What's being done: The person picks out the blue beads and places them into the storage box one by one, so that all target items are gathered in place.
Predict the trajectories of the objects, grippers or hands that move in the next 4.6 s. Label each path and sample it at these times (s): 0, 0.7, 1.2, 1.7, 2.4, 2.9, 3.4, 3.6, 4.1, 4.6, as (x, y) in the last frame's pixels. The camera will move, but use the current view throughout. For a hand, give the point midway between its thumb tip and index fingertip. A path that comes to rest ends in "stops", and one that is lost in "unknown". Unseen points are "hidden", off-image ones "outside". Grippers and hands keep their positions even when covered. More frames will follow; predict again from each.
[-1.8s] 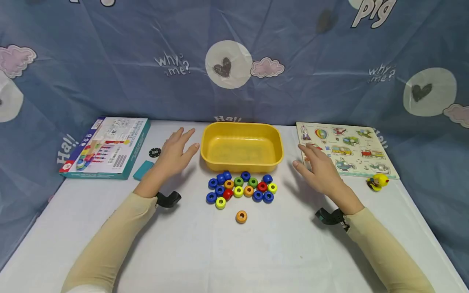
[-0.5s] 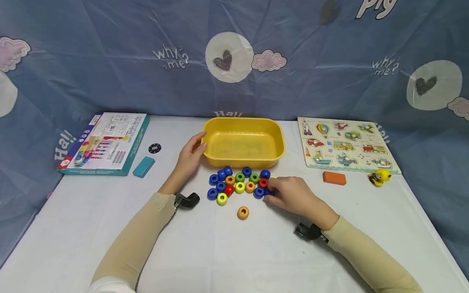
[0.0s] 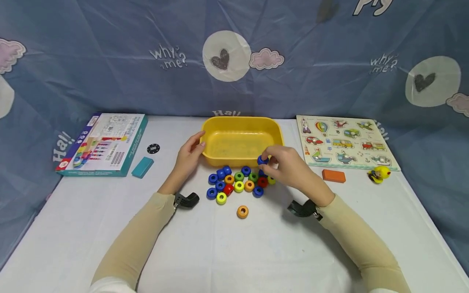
blue bead: (262, 160) (216, 149) stops
blue bead: (263, 173) hidden hidden hidden (263, 172) (263, 172) (262, 169) (258, 155) (230, 142) (226, 150)
right hand: (256, 165) (211, 152) (211, 147) (236, 156) (257, 174) (257, 174) (255, 169) (250, 155) (222, 145) (221, 151)

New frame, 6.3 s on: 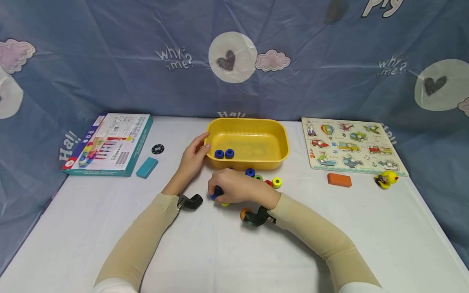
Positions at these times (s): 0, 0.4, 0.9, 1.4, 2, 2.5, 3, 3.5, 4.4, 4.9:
blue bead: (215, 195) (213, 193) (212, 188) (243, 145) (241, 150) stops
blue bead: (217, 180) (217, 180) (217, 180) (217, 180) (217, 180) (217, 180) (217, 180) (217, 180) (231, 149) (252, 152)
right hand: (209, 199) (206, 196) (206, 190) (235, 147) (235, 153) (235, 151) (207, 180) (209, 184) (225, 151) (244, 152)

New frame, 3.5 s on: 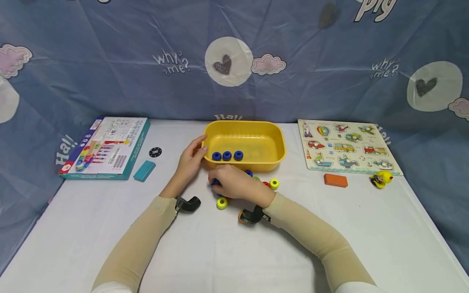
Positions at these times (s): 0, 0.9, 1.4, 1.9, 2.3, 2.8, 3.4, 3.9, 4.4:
blue bead: (215, 182) (228, 151) (249, 154) (248, 155) stops
blue bead: (222, 177) (222, 177) (222, 177) (222, 177) (222, 177) (221, 178) (220, 180) (257, 145) (253, 154)
right hand: (207, 186) (222, 153) (242, 153) (242, 153) (221, 163) (215, 182) (212, 183) (248, 147) (249, 156)

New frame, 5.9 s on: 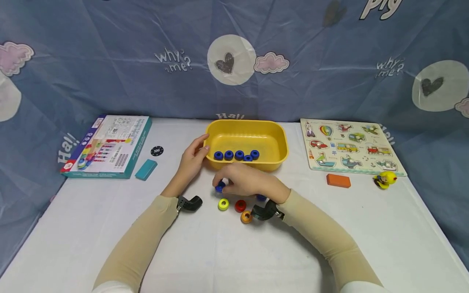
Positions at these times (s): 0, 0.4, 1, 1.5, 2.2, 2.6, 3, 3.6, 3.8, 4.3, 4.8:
blue bead: (220, 187) (250, 142) (251, 150) (249, 155) stops
blue bead: (230, 173) (230, 173) (230, 173) (230, 173) (230, 173) (228, 176) (223, 181) (223, 173) (240, 150) (257, 147) (257, 151)
right hand: (214, 187) (243, 144) (248, 148) (244, 150) (224, 180) (221, 182) (216, 182) (218, 176) (234, 155) (249, 147) (251, 151)

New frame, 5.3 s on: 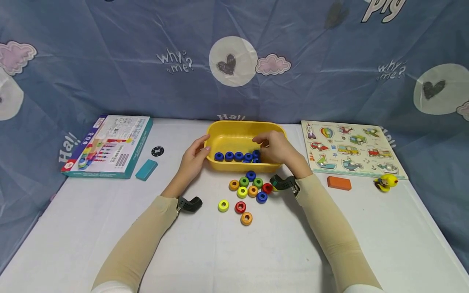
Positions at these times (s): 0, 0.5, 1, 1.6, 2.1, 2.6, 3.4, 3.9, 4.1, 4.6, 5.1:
blue bead: (262, 198) (262, 198) (260, 197) (263, 196) (262, 149) (250, 144) (249, 150) stops
blue bead: (251, 176) (251, 176) (251, 176) (251, 176) (251, 176) (251, 176) (251, 176) (251, 176) (251, 176) (249, 182) (248, 185)
right hand: (252, 146) (253, 183) (251, 201) (255, 199) (255, 151) (244, 144) (243, 143) (245, 167) (245, 178) (244, 182) (243, 185)

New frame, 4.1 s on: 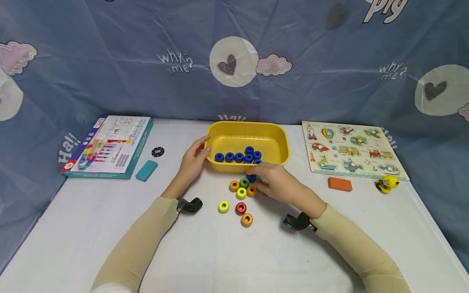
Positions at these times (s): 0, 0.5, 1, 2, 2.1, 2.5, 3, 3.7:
blue bead: (251, 177) (250, 183) (248, 186) (249, 185) (249, 186) (254, 177) (262, 138) (259, 148)
right hand: (245, 179) (244, 183) (244, 186) (243, 187) (243, 187) (248, 178) (256, 138) (255, 147)

